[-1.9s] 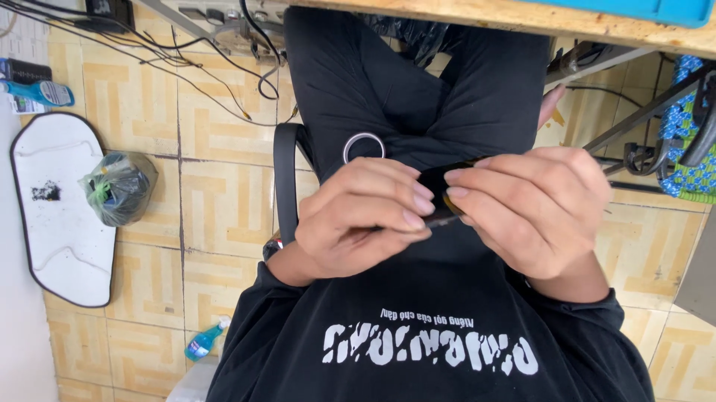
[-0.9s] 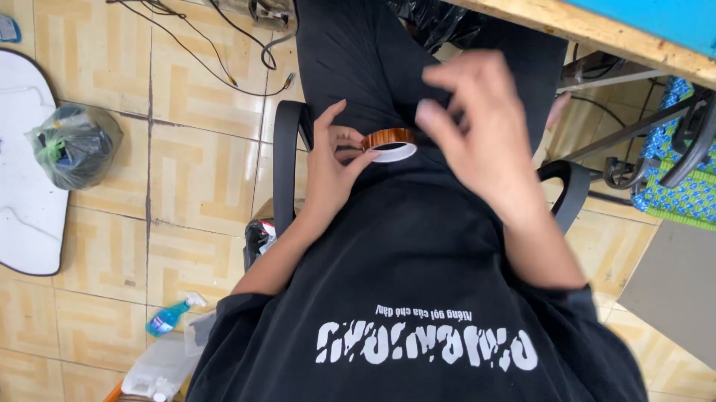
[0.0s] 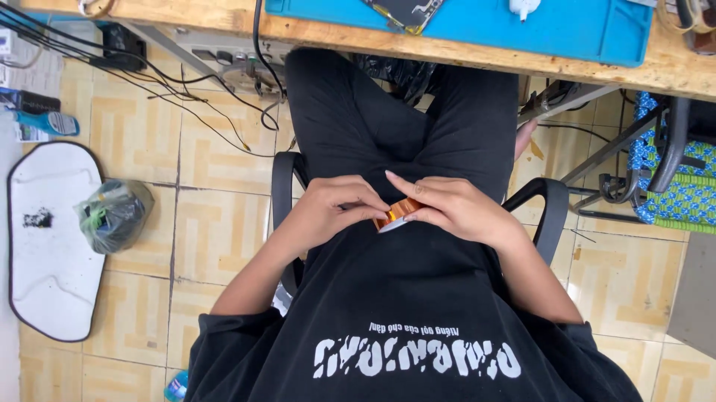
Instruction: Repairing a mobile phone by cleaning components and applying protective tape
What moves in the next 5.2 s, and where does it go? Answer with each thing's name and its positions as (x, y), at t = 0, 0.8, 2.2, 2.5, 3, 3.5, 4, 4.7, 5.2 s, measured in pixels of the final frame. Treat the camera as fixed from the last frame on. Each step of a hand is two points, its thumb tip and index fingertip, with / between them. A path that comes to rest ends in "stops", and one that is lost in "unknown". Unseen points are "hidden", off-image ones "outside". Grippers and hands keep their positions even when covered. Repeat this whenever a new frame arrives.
roll of amber tape: (397, 214) (404, 214) (348, 180) (359, 179) (364, 185) (367, 183) (373, 177) stops
scissors with tan handles: (685, 13) (685, 13) hidden (432, 178) (432, 178) (495, 145) (567, 102) (712, 15) (712, 15)
small piece of amber tape: hidden hidden hidden hidden hidden (355, 145) (339, 136) (417, 142) (431, 133)
left hand: (384, 213)/(391, 210) (388, 205)/(392, 191) (337, 139)/(338, 140) (353, 143)/(360, 142) (361, 151)/(367, 154) (347, 139)/(350, 141) (330, 135)/(333, 135) (401, 134)/(398, 114) outside

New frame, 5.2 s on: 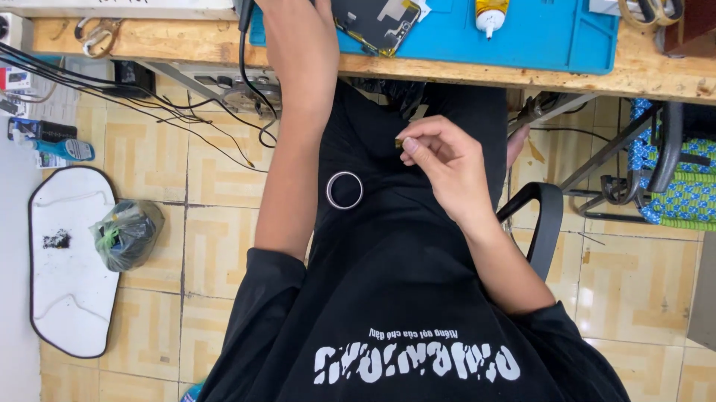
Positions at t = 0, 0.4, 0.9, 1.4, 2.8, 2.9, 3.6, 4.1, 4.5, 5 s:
phone screen panel with yellow-taped edges: (373, 21) (376, 25) (383, 26) hidden (407, 206) (407, 205) (399, 218) (389, 225) (393, 218) (377, 222)
small piece of amber tape: (399, 143) (433, 58) (444, 37) (431, 54) (450, 214) (452, 215) (434, 215) (422, 228) (418, 232) (400, 219)
right hand: (405, 142)/(402, 136) (441, 87)/(442, 52) (446, 68)/(449, 31) (441, 79)/(436, 48) (455, 206)/(472, 197) (457, 207)/(479, 196) (419, 221)/(471, 190) (424, 231)/(453, 195) (426, 228)/(472, 228) (406, 228)/(413, 228)

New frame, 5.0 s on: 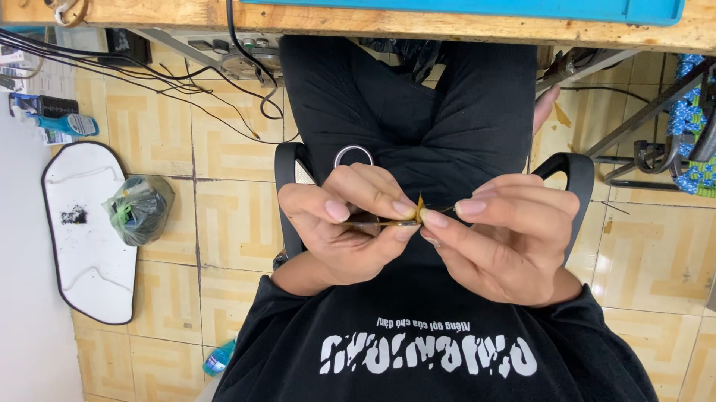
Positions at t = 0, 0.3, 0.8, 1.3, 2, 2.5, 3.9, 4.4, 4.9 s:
phone screen panel with yellow-taped edges: (394, 221) (386, 216) (384, 215) (394, 201) (380, 68) outside outside outside outside
small piece of amber tape: (420, 210) (418, 203) (411, 211) (411, 196) hidden hidden hidden hidden hidden
left hand: (410, 224)/(341, 215) (410, 217)/(338, 209) (412, 219)/(344, 212) (409, 201)/(349, 175) (408, 80)/(359, 20) outside unknown
right hand: (426, 217)/(434, 219) (428, 224)/(432, 217) (434, 217)/(432, 207) (426, 197)/(427, 191) (414, 54)/(420, 26) outside outside outside outside

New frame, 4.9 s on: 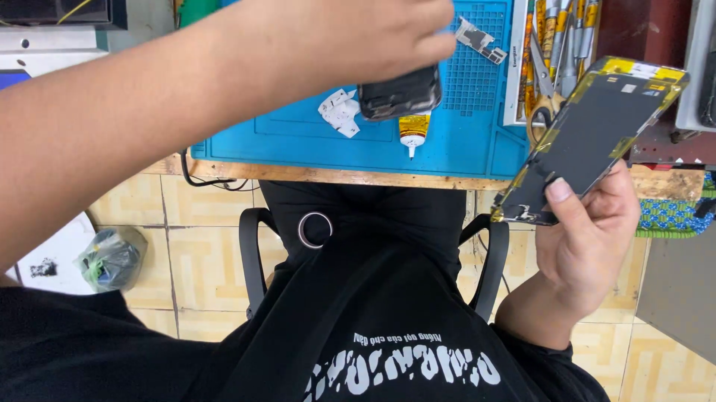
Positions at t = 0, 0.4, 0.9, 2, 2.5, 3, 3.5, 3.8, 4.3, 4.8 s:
phone screen panel with yellow-taped edges: (588, 141) (544, 154) (518, 121) hidden hidden hidden hidden hidden hidden hidden
roll of amber tape: (315, 230) (315, 230) (315, 230) (315, 230) (315, 230) (315, 230) (325, 233) (321, 234) (330, 273) (340, 287)
opened phone body with exposed battery: (399, 89) (369, 81) (391, 61) (356, 53) (339, 62) (301, 91) stops
left hand: (346, 13)/(422, 17) (346, 41)/(397, 73) (333, 34)/(424, 38) (352, 80)/outside (341, 102)/outside (287, 202)/(278, 193) (304, 244)/(279, 222) (299, 260)/(280, 230) (284, 314)/(283, 281) (305, 328)/(311, 327)
right hand: (554, 183)/(579, 153) (532, 194)/(542, 173) (525, 157)/(534, 138) unknown

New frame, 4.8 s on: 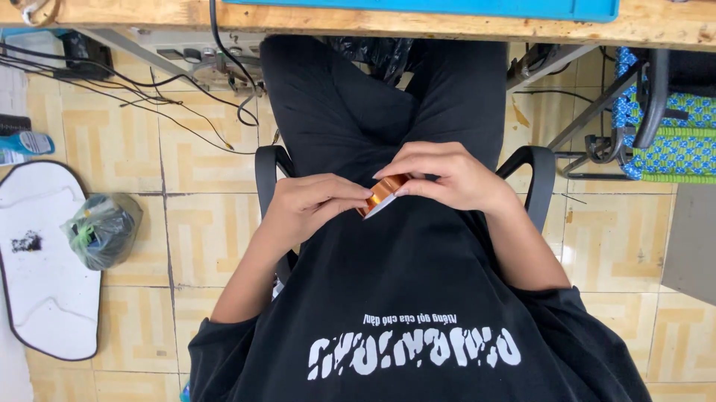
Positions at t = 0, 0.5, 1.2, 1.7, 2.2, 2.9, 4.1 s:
roll of amber tape: (384, 194) (395, 205) (404, 211) (399, 223) (399, 237) (399, 230) (395, 226)
left hand: (361, 203)/(372, 196) (376, 204)/(381, 202) (388, 212)/(394, 206) (384, 217)/(391, 208) (383, 237)/(386, 234) (384, 229)/(383, 193) (379, 209)/(379, 211)
right hand: (392, 187)/(377, 175) (406, 198)/(393, 186) (414, 207)/(407, 191) (413, 215)/(405, 203) (410, 229)/(398, 220) (411, 221)/(399, 213) (410, 215)/(399, 209)

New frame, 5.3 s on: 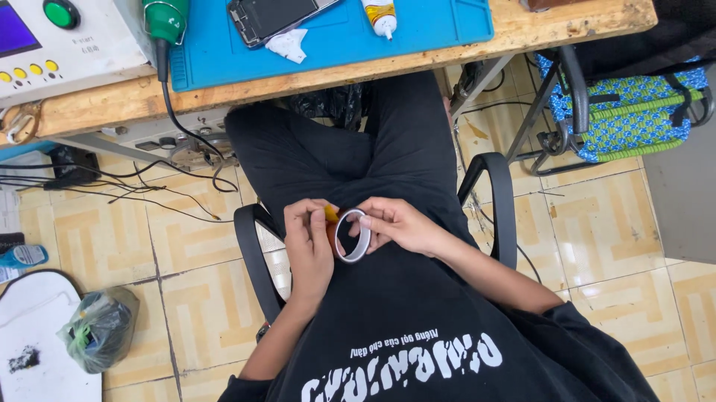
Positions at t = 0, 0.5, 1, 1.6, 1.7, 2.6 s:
roll of amber tape: (349, 236) (317, 185) (304, 182) (315, 178) (316, 177) (302, 184)
scissors with tan handles: hidden hidden (498, 36) (396, 166) (395, 165) hidden
small piece of amber tape: hidden hidden hidden (317, 151) (316, 150) (286, 154)
left hand: (309, 211)/(316, 210) (278, 154)/(282, 154) (280, 150)/(287, 143) (302, 144)/(309, 144) (301, 143)/(308, 143) (278, 152)/(276, 154)

